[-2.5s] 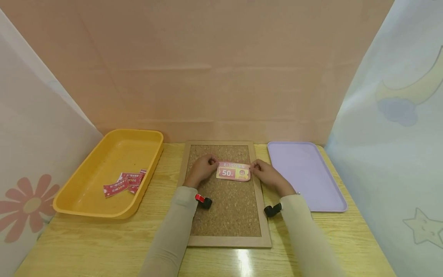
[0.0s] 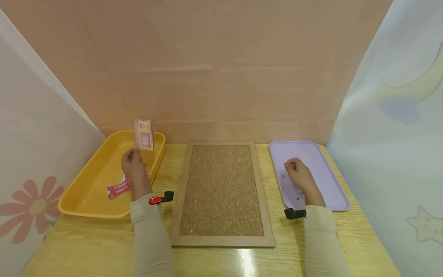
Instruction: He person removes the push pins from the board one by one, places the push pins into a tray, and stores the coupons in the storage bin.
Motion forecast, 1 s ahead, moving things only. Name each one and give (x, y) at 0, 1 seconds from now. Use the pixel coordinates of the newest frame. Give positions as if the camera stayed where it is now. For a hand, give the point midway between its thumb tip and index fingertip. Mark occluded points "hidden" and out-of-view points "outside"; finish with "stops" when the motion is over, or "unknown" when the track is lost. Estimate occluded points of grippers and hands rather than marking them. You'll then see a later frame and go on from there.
pink and yellow 50 coupon: (144, 135) (140, 147)

